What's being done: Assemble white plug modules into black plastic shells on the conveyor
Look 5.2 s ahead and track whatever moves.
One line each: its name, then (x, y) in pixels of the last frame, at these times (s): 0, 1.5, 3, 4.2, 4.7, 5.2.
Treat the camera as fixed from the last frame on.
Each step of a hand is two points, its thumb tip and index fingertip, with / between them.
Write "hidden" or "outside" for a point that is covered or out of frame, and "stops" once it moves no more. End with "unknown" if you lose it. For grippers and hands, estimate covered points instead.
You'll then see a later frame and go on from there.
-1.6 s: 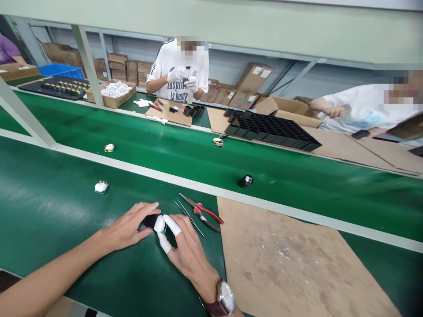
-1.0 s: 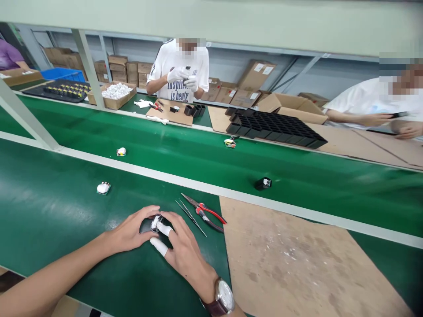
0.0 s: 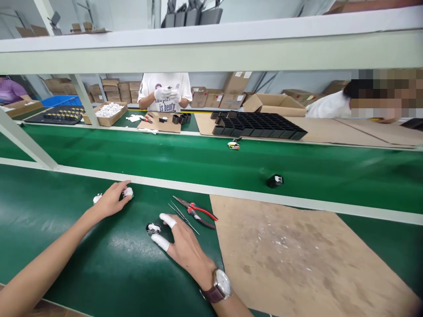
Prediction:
black plastic shell: (153, 230) (143, 225) (147, 229) (148, 228) (149, 226) (142, 213)
white plug module: (154, 228) (143, 222) (149, 226) (149, 226) (151, 224) hidden
metal tweezers: (184, 218) (162, 224) (165, 226) (167, 224) (173, 217) (176, 220)
left hand: (130, 193)/(131, 180) (147, 229)/(149, 207) (152, 235)/(153, 208) (150, 237)/(152, 211) (149, 232)/(152, 235) (139, 209)/(141, 213)
right hand: (159, 231)/(160, 215) (172, 231)/(162, 229) (171, 232)/(167, 240) (177, 229)/(171, 232) (182, 224)/(172, 219) (164, 226)/(158, 214)

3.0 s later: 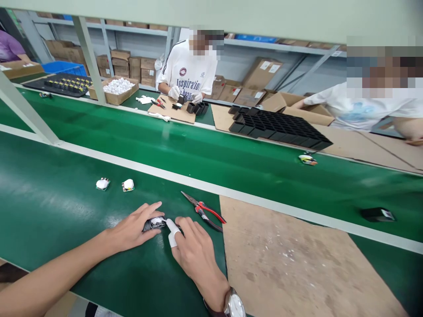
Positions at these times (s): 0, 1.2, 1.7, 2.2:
black plastic shell: (154, 225) (155, 223) (157, 222) (151, 208)
metal tweezers: (173, 224) (176, 222) (181, 214) (187, 219)
left hand: (157, 230)/(162, 202) (155, 232)/(160, 205) (155, 227)/(158, 231) (148, 202)/(148, 206)
right hand: (180, 231)/(174, 239) (186, 229)/(179, 231) (190, 223)/(180, 215) (172, 223)/(167, 210)

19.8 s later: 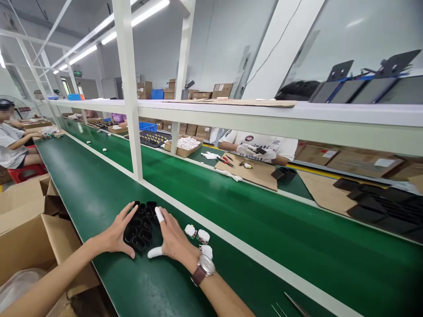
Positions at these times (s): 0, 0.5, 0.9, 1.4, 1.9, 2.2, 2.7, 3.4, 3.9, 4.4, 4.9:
white plug module with yellow part: (206, 252) (206, 251) (244, 304) (244, 303) (253, 307) (251, 306) (273, 316) outside outside outside outside
black plastic shell: (138, 242) (137, 241) (166, 286) (222, 277) (217, 280) (221, 288) (221, 288) (228, 304) (230, 305) stops
left hand: (136, 257)/(136, 206) (140, 248)/(141, 251) (171, 292)/(173, 297) (231, 285)/(234, 279) (227, 300)/(233, 272) (223, 305)/(231, 259) outside/(238, 271) outside/(247, 299) outside/(247, 300) outside/(248, 304) outside/(254, 306)
right hand: (151, 255)/(158, 207) (212, 263)/(207, 250) outside/(241, 289) outside/(247, 302) outside/(256, 286) outside/(256, 289) outside/(281, 305) outside outside outside outside

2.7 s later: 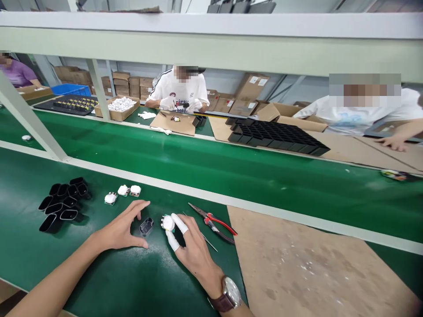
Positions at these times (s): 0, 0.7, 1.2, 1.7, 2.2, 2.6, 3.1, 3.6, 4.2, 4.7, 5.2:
white plug module with yellow part: (168, 223) (159, 232) (159, 233) (159, 233) (158, 232) (154, 227) (156, 234) (158, 233) (157, 235) stops
metal tweezers: (204, 237) (204, 237) (204, 237) (204, 237) (204, 237) (204, 237) (204, 237) (193, 226) (175, 239) stops
black plastic shell: (146, 225) (147, 230) (149, 230) (149, 232) (149, 232) (147, 229) (152, 233) (159, 236) (158, 238) stops
left hand: (147, 242)/(152, 205) (156, 240)/(156, 221) (156, 240)/(156, 222) (157, 240)/(158, 224) (157, 239)/(160, 223) (156, 237)/(159, 220) (158, 243)/(160, 232) (155, 245)/(160, 226) (157, 249)/(151, 237) (161, 258)/(159, 228) (158, 248)/(160, 233)
right hand: (174, 230)/(170, 214) (168, 243)/(163, 228) (166, 241)/(160, 230) (165, 241)/(161, 237) (165, 245)/(163, 241) (157, 242)/(156, 236) (162, 242)/(153, 232) (190, 227)/(185, 220) (185, 252)/(177, 259) (181, 249)/(173, 257) (181, 248)/(174, 257)

